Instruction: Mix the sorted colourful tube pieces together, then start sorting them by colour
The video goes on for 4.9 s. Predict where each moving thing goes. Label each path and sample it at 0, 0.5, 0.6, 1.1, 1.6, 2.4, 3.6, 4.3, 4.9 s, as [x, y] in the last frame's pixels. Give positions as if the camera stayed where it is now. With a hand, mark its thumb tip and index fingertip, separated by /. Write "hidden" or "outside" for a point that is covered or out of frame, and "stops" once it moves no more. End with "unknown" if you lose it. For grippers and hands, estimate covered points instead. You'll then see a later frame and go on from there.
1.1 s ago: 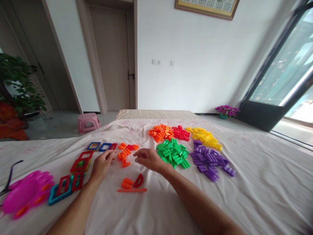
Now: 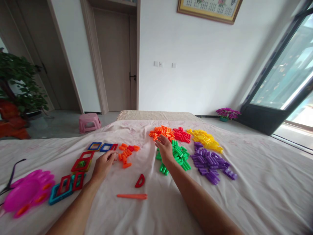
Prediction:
orange tube piece: [143, 157] [151, 142] [151, 142] [151, 142] [151, 142] hidden hidden hidden hidden
orange tube piece: [136, 149] [136, 149] [136, 149] [135, 147] [130, 152] hidden hidden hidden hidden
red tube piece: [131, 148] [131, 148] [131, 148] [129, 147] [124, 154] [117, 153] stops
right hand: [156, 141]/[158, 135] [138, 154]/[136, 147] [135, 152]/[135, 144] [135, 150]/[134, 143] [130, 155]/[128, 148] [142, 146]/[142, 141] [129, 161]/[125, 153] [136, 154]/[131, 151] [129, 159]/[127, 155]

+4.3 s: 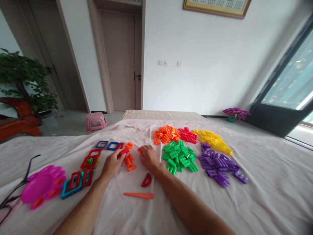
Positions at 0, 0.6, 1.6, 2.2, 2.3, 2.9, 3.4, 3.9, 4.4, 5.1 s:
orange tube piece: [129, 160] [129, 160] [130, 155] [130, 155] [130, 155] [131, 151] [130, 154] [129, 150] [131, 154] [132, 155]
red tube piece: [124, 151] [125, 151] [124, 151] [123, 151] [123, 151] [125, 150] [128, 153] [131, 157] stops
right hand: [142, 153]/[138, 151] [136, 158]/[133, 155] [137, 158]/[135, 152] [146, 144]/[147, 141] [139, 152]/[139, 148] [139, 154]/[137, 153] [138, 155]/[134, 154] [138, 151]/[137, 152] [137, 155]/[134, 150] [132, 159]/[133, 152]

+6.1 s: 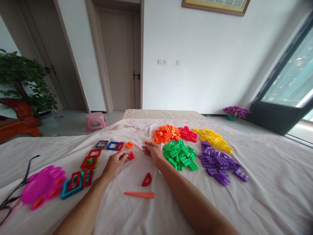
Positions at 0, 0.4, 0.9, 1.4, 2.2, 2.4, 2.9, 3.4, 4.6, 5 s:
orange tube piece: [129, 145] [129, 145] [129, 145] [129, 145] [137, 145] [140, 150] hidden hidden hidden hidden
pile of green tube pieces: [180, 155] [180, 155] [180, 155] [180, 155] [180, 155] [180, 155] [180, 155] [179, 158] [188, 160] [185, 161]
left hand: [128, 155]/[130, 153] [128, 155]/[130, 154] [128, 155]/[130, 154] [124, 153]/[127, 151] [138, 143]/[138, 140] [141, 146]/[138, 139] [138, 156]/[140, 149] [166, 168]/[163, 147] [190, 173]/[181, 153] [164, 143]/[158, 135]
right hand: [147, 147]/[145, 144] [145, 149]/[146, 141] [147, 148]/[147, 140] [149, 148]/[149, 139] [142, 150]/[143, 138] [137, 155]/[137, 144] [167, 135]/[166, 130] [181, 143]/[180, 147] [197, 149]/[197, 146] [183, 151]/[181, 147]

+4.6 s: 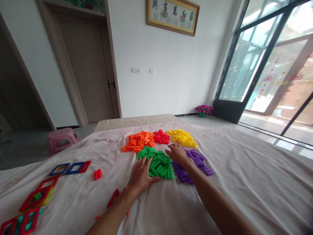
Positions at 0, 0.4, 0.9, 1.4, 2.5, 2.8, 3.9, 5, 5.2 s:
red tube piece: [98, 174] [98, 174] [98, 174] [98, 174] [98, 174] [98, 174] [98, 174] [146, 145] hidden
left hand: [159, 176]/[151, 157] [137, 151]/[130, 143] [139, 147]/[132, 140] [137, 150]/[132, 142] [137, 151]/[132, 141] [137, 151]/[132, 141] [102, 192]/[108, 180] [108, 195]/[112, 178] [113, 213]/[118, 186]
right hand: [166, 150]/[168, 147] [153, 155]/[152, 151] [163, 144]/[159, 140] [159, 139]/[156, 135] unknown

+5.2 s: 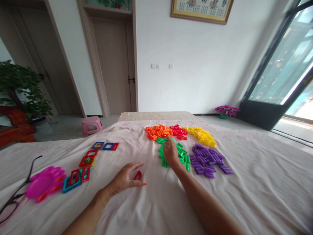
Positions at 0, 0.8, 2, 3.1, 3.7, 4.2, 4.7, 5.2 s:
orange plastic stick: [142, 184] [132, 162] [119, 157] stops
blue square magnetic tile: [108, 146] [108, 146] hidden [129, 152] [135, 156] [135, 157] [139, 154] [140, 152]
blue and teal square magnetic tile: [98, 146] [98, 146] [98, 146] [127, 146] [128, 147] [128, 147] [130, 144] [132, 147]
red and yellow rectangular magnetic tile: [115, 146] [115, 146] [115, 145] [130, 159] [134, 163] [135, 165] [136, 162] [135, 159]
left hand: [141, 182]/[143, 165] [135, 165]/[139, 162] [118, 145]/[116, 142] [129, 162]/[130, 153] [130, 167]/[133, 159] [125, 154]/[124, 146] [127, 146]/[128, 149] [129, 146]/[130, 151]
right hand: [164, 145]/[165, 136] [158, 156]/[152, 154] [154, 160]/[148, 158] [154, 159]/[148, 159] [145, 158]/[140, 155] [139, 156]/[136, 152] [142, 151]/[140, 150] [143, 150]/[142, 148]

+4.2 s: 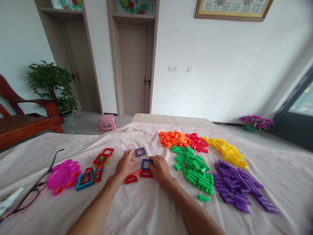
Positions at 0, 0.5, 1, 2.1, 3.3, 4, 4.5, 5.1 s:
blue square magnetic tile: [147, 164] [151, 162] [153, 160] [154, 158] [151, 168] [146, 172] stops
blue and teal square magnetic tile: [140, 152] [143, 149] [145, 153] [149, 154] [146, 154] [146, 161] stops
red and yellow rectangular magnetic tile: [146, 174] [148, 170] [147, 167] [149, 166] [136, 165] stops
red square magnetic tile: hidden [142, 153] [140, 158] [143, 157] [138, 153] [147, 158] [149, 157] [150, 154]
red square magnetic tile: [108, 152] [108, 152] [108, 152] [108, 152] [108, 152] [108, 152] [120, 151] [137, 149]
left hand: [137, 159]/[136, 149] [140, 150]/[140, 154] [142, 151]/[142, 157] [149, 160]/[149, 156] [138, 151]/[137, 146] [144, 152]/[145, 149] [120, 142]/[117, 141] [138, 143]/[138, 142]
right hand: [152, 165]/[149, 159] [156, 160]/[153, 157] [156, 158]/[155, 156] [157, 156]/[156, 156] [153, 172]/[144, 162] [152, 157]/[150, 160] [153, 155]/[153, 158] [155, 154]/[154, 157]

